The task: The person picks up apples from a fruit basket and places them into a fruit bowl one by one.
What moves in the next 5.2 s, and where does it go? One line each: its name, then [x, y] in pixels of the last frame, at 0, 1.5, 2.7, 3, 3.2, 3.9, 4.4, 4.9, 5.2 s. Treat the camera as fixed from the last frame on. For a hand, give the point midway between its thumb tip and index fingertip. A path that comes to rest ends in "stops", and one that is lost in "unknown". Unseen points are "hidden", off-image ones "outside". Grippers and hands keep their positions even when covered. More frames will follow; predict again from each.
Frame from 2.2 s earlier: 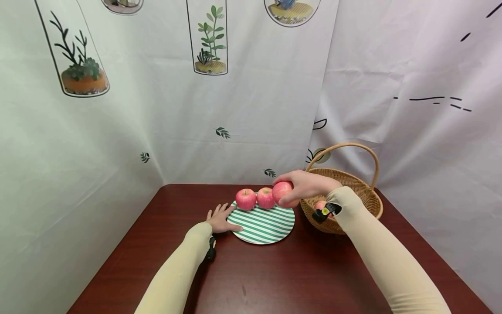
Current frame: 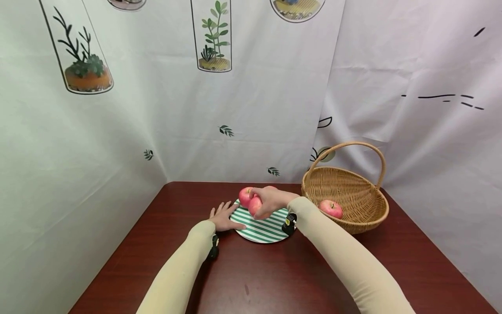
red apple: [258, 208] [250, 215] stops
right hand: [248, 211] [239, 219] [243, 218] [243, 216] [244, 214] [255, 210] [270, 204] [286, 199] [297, 199]

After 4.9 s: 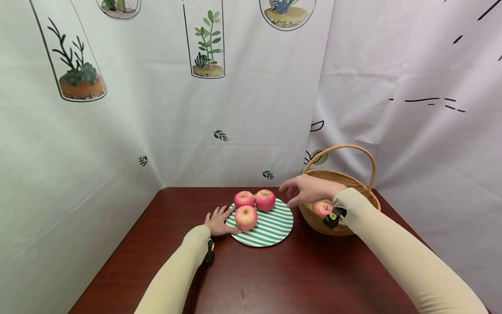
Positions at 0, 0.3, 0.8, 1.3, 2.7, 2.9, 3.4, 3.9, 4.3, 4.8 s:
right hand: [281, 202] [291, 201] [308, 197] [311, 190] [314, 199] [314, 203] [314, 208] [316, 212] [318, 211] [320, 207]

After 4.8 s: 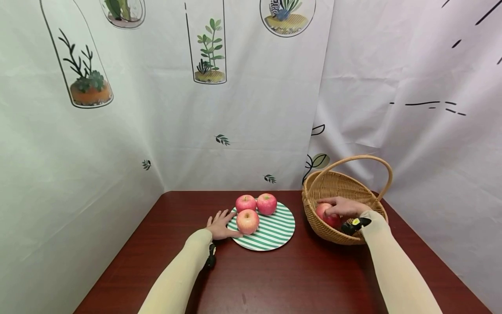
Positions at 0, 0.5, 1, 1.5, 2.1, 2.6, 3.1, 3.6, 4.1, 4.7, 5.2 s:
red apple: [328, 215] [327, 211] [327, 205] [326, 201] [329, 198] [331, 195] [332, 192] [334, 191] [330, 188] [322, 185] [310, 186]
right hand: [321, 211] [320, 208] [318, 204] [318, 199] [320, 195] [323, 192] [324, 189] [325, 189] [321, 187] [312, 184] [300, 186]

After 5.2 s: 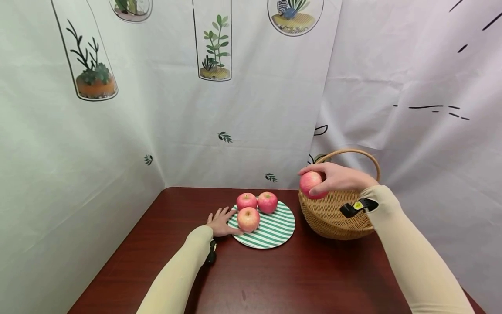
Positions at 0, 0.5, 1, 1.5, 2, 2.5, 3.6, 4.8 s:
red apple: [313, 185] [298, 190] [288, 197] [283, 203] [278, 209] [277, 214] [273, 221] [271, 219]
right hand: [303, 185] [288, 192] [279, 202] [273, 208] [270, 214] [269, 218] [264, 224] [264, 221]

